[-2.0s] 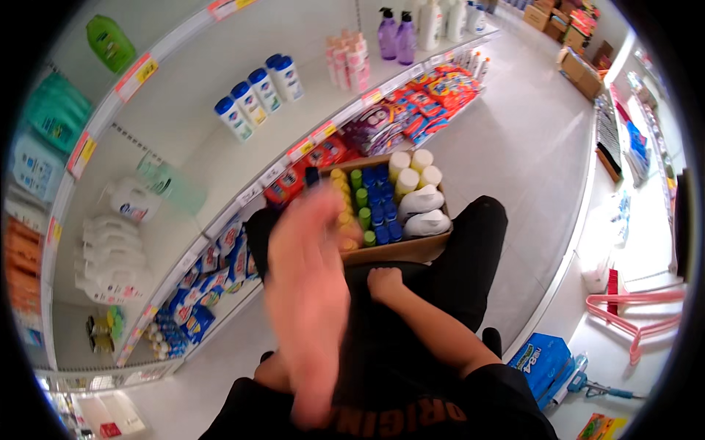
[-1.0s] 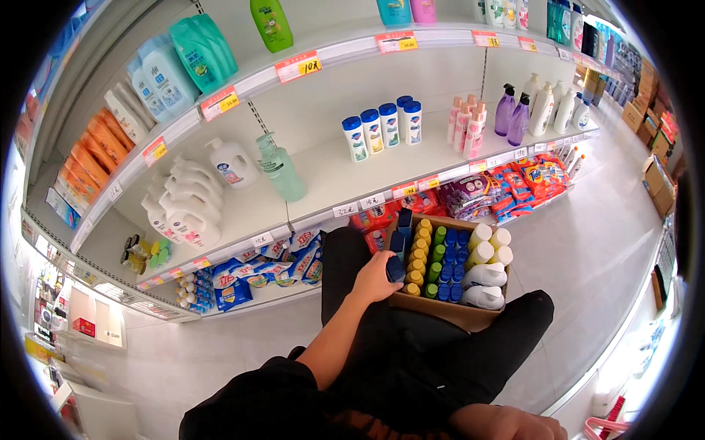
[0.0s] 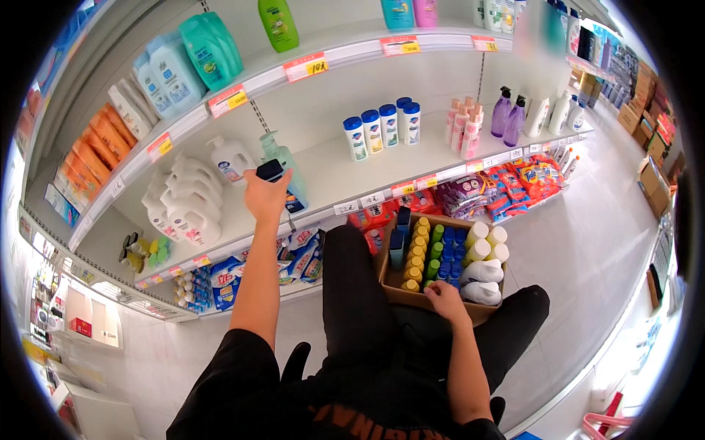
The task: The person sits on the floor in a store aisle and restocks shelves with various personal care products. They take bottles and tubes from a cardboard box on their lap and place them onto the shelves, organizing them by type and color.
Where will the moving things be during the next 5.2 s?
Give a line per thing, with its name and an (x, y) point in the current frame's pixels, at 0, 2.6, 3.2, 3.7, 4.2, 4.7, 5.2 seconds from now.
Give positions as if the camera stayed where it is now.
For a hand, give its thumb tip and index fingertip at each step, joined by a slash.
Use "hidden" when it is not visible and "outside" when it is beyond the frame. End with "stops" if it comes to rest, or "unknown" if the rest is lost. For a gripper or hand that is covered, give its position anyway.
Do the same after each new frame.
dark blue Clear shampoo bottle: (397, 247) (401, 244) (370, 216) (316, 171) (308, 179) stops
left hand: (289, 171)/(259, 173) (396, 260)/(406, 233) (375, 203)/(351, 184) (327, 155)/(299, 147) (316, 158)/(291, 153) (313, 156)/(295, 136) (390, 228)/(408, 213)
right hand: (426, 288)/(430, 287) (608, 375)/(615, 315) (438, 286)/(436, 287) stops

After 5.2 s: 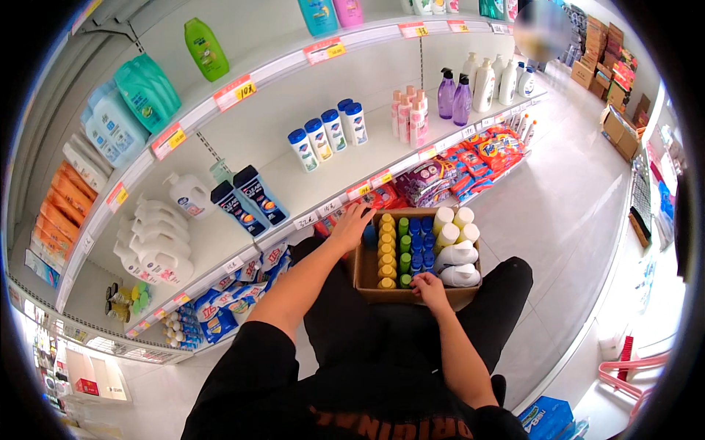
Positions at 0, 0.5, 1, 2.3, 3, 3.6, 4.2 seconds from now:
dark blue Clear shampoo bottle: (369, 232) (373, 230) (310, 171) (286, 180) stops
left hand: (359, 229)/(374, 212) (372, 233)/(373, 215) (314, 149)/(289, 145) (240, 195)/(230, 168) (236, 199)/(231, 178) stops

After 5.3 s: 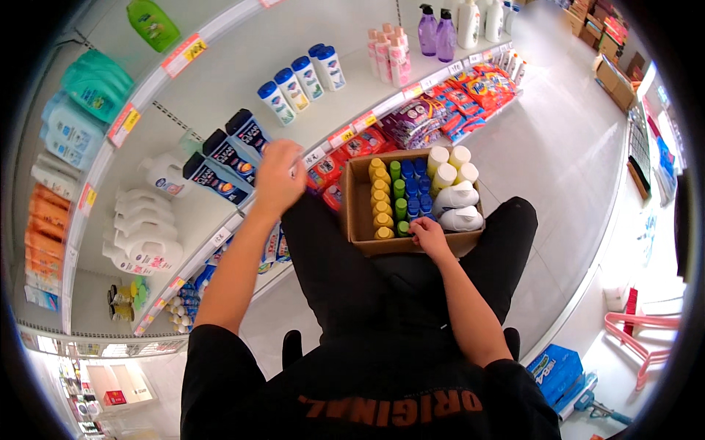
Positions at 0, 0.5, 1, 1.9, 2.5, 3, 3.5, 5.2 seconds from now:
yellow shampoo bottle: (383, 233) (383, 233) (383, 233) (383, 233) (383, 240) (375, 230) (278, 111) (181, 10)
left hand: (298, 159)/(298, 152) (367, 193)/(358, 181) (365, 199)/(357, 188) (364, 201)/(361, 193) (391, 248)/(370, 245) (374, 232)/(359, 235) (242, 96)/(245, 103) outside
right hand: (412, 224)/(410, 226) (428, 200)/(423, 204) (516, 166)/(483, 131) (391, 243)/(393, 236) (404, 236)/(401, 241) (393, 252)/(397, 244) (395, 245)/(398, 239) (394, 246)/(398, 240)

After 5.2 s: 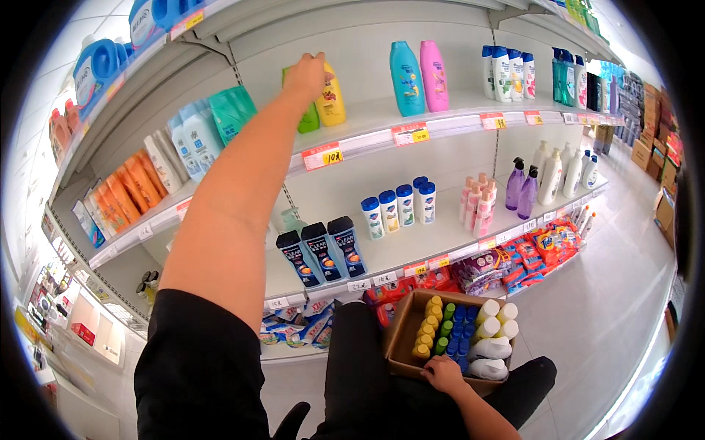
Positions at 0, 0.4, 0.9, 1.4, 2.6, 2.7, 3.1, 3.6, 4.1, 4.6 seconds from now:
yellow shampoo bottle: (421, 351) (421, 351) (422, 353) (415, 317) (357, 81) (359, 85) stops
left hand: (330, 76)/(322, 57) (421, 184)/(433, 173) (414, 362)/(420, 350) (413, 313)/(406, 299) (353, 55)/(348, 44) (355, 56)/(350, 45) (356, 66)/(352, 45) (359, 90)/(363, 62) (441, 174)/(446, 154) (421, 353)/(425, 339)

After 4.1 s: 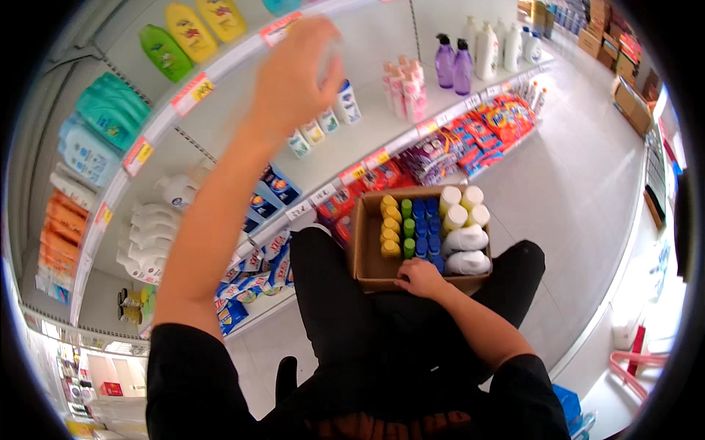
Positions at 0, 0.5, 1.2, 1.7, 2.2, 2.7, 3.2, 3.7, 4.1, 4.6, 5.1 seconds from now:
yellow shampoo bottle: (390, 249) (395, 249) (329, 165) (186, 18) (201, 27) (204, 25) (199, 25) (193, 34) stops
yellow shampoo bottle: (390, 236) (390, 236) (390, 236) (390, 236) (390, 236) (390, 236) (390, 236) (390, 236) (393, 235) (390, 239) (329, 149)
left hand: (335, 58)/(333, 32) (392, 261)/(392, 245) (323, 155)/(312, 143) outside (201, 14)/(183, 13) (221, 39)/(206, 52) (218, 39)/(199, 54) (218, 23)/(213, 33) (389, 235)/(389, 217) (390, 240)/(383, 228) (311, 131)/(302, 119)

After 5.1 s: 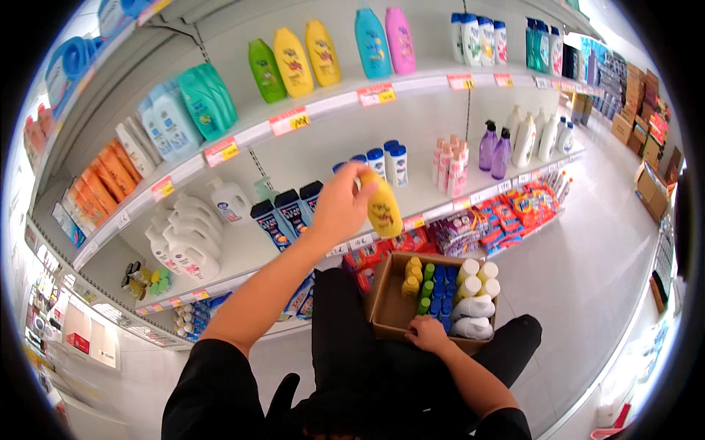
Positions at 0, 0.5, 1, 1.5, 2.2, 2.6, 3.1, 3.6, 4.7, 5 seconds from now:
yellow shampoo bottle: (381, 205) (329, 42) (324, 58) (325, 58) (324, 58) (323, 61) (323, 61) (323, 61) (323, 61) hidden
yellow shampoo bottle: (410, 286) (410, 286) (410, 286) (410, 286) (410, 286) (410, 286) (410, 286) (413, 289) (324, 41) (326, 56)
left hand: (373, 187)/(367, 175) outside (320, 40)/(314, 19) (332, 61)/(322, 22) (328, 55)/(321, 24) (365, 71)/(356, 71) (390, 139)/(392, 124) (414, 296)/(412, 283) (321, 27)/(305, 12) (321, 36)/(310, 24)

